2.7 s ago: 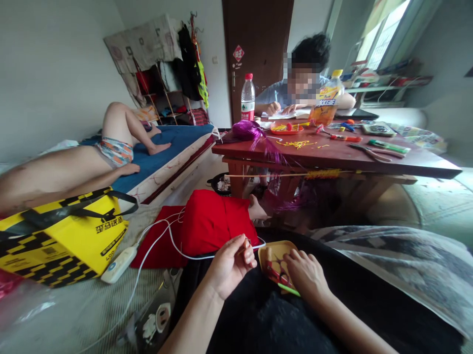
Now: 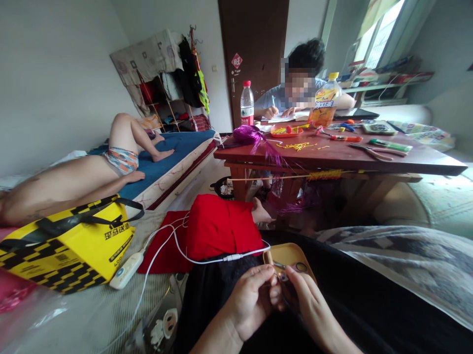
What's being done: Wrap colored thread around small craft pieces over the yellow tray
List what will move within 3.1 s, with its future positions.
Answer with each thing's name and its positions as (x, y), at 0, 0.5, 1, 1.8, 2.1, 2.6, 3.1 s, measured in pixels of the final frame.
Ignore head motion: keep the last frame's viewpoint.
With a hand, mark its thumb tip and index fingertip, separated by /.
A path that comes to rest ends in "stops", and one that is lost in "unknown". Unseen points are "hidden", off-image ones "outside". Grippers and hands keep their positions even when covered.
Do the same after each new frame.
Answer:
small lighter with red top: (285, 283) (285, 282) (297, 270) hidden hidden hidden hidden
thin thread-wrapped craft wire: (276, 272) (276, 272) (273, 270) (272, 267) (280, 269) (282, 263) (282, 264)
left hand: (276, 267)/(274, 285) (275, 266)/(273, 284) (273, 265)/(271, 285) (266, 262)/(270, 281) (274, 268)/(275, 286) (279, 265)/(285, 270) (284, 263)/(284, 269)
right hand: (289, 268)/(281, 281) (290, 268)/(281, 280) (300, 257)/(288, 277) (283, 272)/(278, 279) (292, 260)/(292, 273) (289, 261)/(296, 274) (286, 265)/(290, 276)

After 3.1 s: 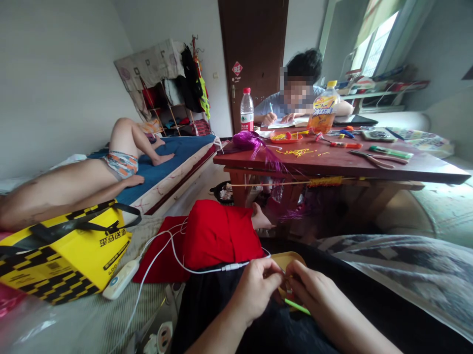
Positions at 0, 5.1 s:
thin thread-wrapped craft wire: (284, 276) (242, 230)
left hand: (286, 276)/(286, 282) (241, 224)/(242, 227)

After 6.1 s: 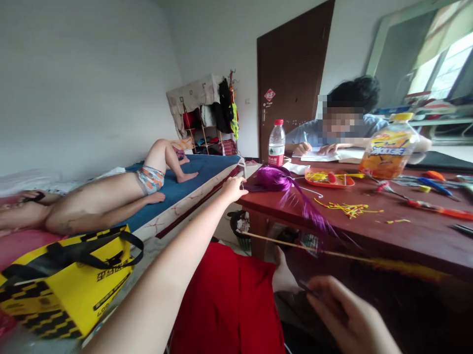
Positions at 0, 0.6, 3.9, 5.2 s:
strand of purple thread: hidden (254, 188) outside outside
left hand: (249, 184)/(248, 180) (244, 196)/(248, 188) outside outside

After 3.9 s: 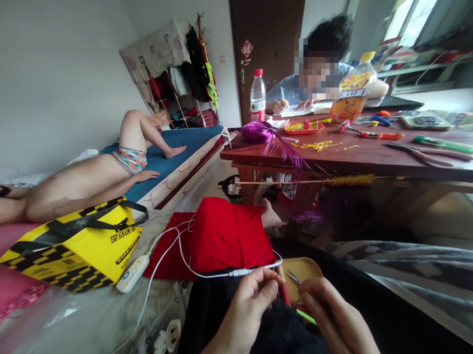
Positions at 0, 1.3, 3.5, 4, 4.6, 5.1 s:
thin thread-wrapped craft wire: (285, 283) (285, 305) (276, 304) (278, 310) (278, 301) (260, 280)
strand of purple thread: (290, 292) (289, 309) (294, 320) (294, 324) (294, 313) hidden
left hand: (281, 281)/(283, 287) (282, 296)/(291, 306) (272, 292)/(271, 302) (271, 293)/(269, 313) (269, 288)/(265, 303) (265, 282)/(261, 301)

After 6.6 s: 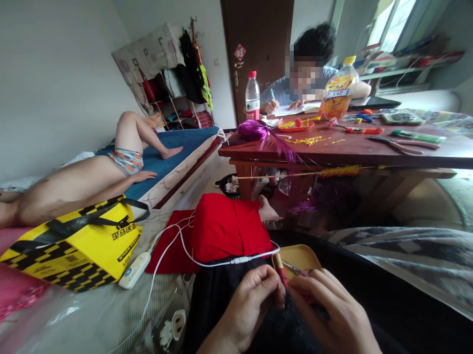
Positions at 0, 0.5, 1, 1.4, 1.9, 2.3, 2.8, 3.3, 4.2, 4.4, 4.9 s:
thin thread-wrapped craft wire: (283, 283) (283, 283) (283, 284) (281, 282) (281, 283) (281, 283) (283, 286) (287, 289) stops
left hand: (282, 275)/(280, 292) (280, 274)/(279, 292) (282, 275)/(281, 294) (280, 273)/(278, 297) (279, 280)/(282, 294) (276, 278)/(279, 293) (278, 280)/(280, 293) (284, 288)/(287, 297) stops
right hand: (293, 290)/(290, 293) (295, 290)/(289, 292) (292, 291)/(285, 292) (287, 290)/(282, 292) (291, 289)/(285, 290) (291, 288)/(286, 287) (300, 289)/(296, 282) (308, 297)/(303, 292) (302, 300)/(297, 296) stops

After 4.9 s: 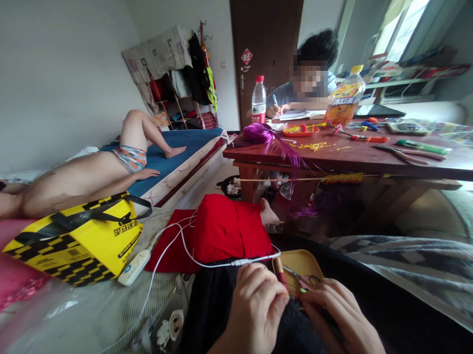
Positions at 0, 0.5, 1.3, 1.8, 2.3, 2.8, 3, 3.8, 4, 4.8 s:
thin thread-wrapped craft wire: (290, 294) (292, 296) (278, 282) (278, 282) (275, 279) (278, 286) (281, 288) (282, 289) (282, 289) (276, 282)
left hand: (289, 294)/(288, 302) (288, 294)/(290, 304) (279, 281)/(277, 292) (279, 280)/(278, 296) (275, 278)/(276, 298) (276, 284)/(284, 317) (280, 287)/(285, 321) (281, 289)/(286, 323) (281, 289)/(286, 325) (275, 282)/(280, 315)
right hand: (305, 308)/(302, 301) (302, 306)/(298, 300) (310, 283)/(309, 292) (301, 286)/(305, 289) (306, 291)/(299, 288) (299, 263)/(300, 297) (300, 264)/(305, 296) (302, 267)/(303, 291) (301, 266)/(303, 290) (305, 275)/(305, 281)

